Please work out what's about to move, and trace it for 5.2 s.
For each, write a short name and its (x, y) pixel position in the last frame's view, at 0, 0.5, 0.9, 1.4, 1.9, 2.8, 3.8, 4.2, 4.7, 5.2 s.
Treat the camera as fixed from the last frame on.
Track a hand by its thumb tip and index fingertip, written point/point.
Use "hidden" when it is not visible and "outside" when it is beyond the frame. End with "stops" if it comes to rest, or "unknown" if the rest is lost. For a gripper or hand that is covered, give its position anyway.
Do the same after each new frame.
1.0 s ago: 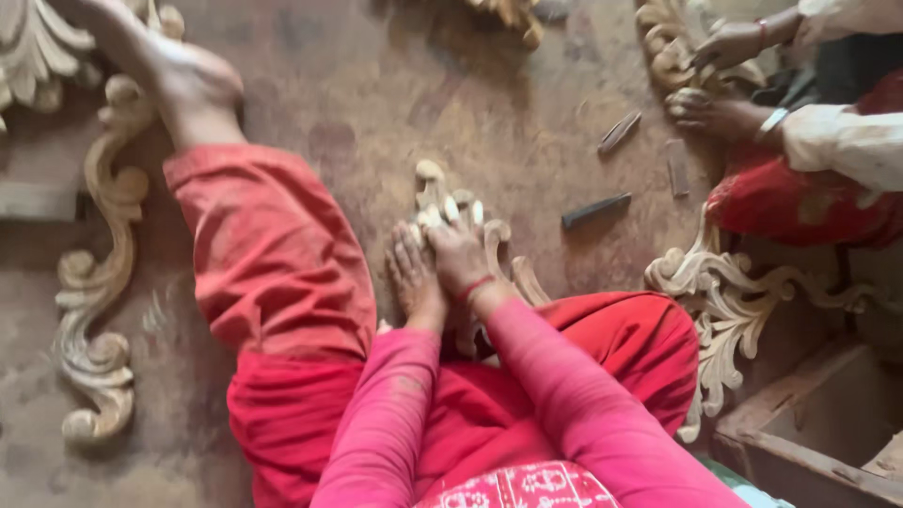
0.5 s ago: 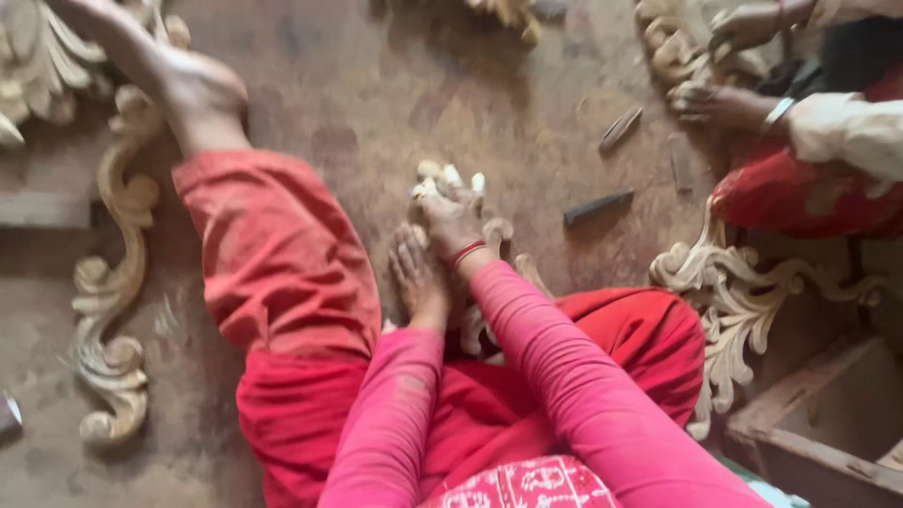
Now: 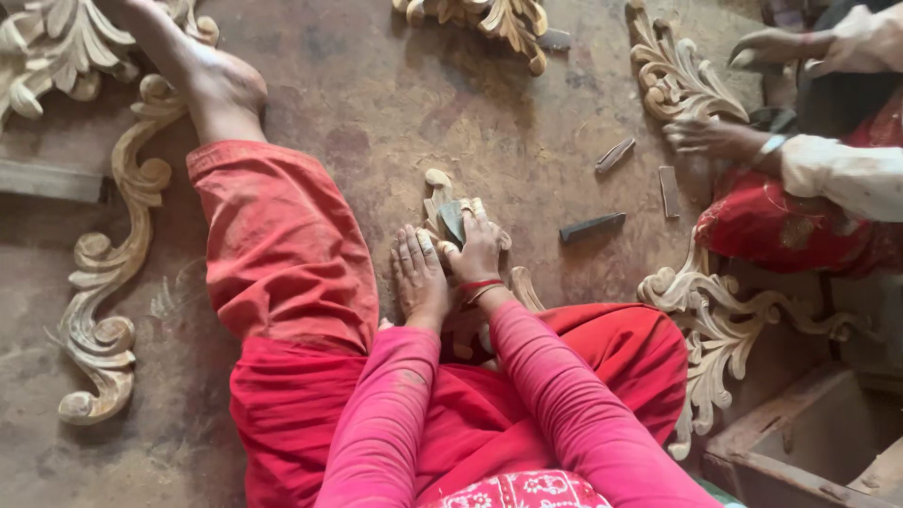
carved wooden leaf ornament: (473, 265) (473, 265) (473, 265) (473, 265) (473, 265) (473, 265) (450, 269) (476, 265) (548, 269) (536, 256)
small folded sandpaper piece: (450, 220) (450, 205) (440, 169) (452, 158) (464, 148) (431, 192) (496, 249) (554, 227) (547, 227) (535, 219)
left hand: (445, 262)/(416, 225) (474, 270)/(417, 218) (481, 262)/(449, 218) (475, 266)/(445, 216) (470, 261)/(441, 216) (457, 269)/(432, 223) (454, 220)/(440, 208) (464, 243)/(460, 226) (510, 294)/(506, 284) (497, 269)/(509, 248)
right hand: (444, 241)/(463, 206) (448, 209)/(464, 197) (435, 175)/(441, 166) (429, 166)/(431, 159) (440, 160)/(449, 154) (427, 204)/(429, 178) (498, 259)/(495, 248) (553, 243)/(555, 230) (540, 244)/(549, 221) (535, 243)/(539, 215)

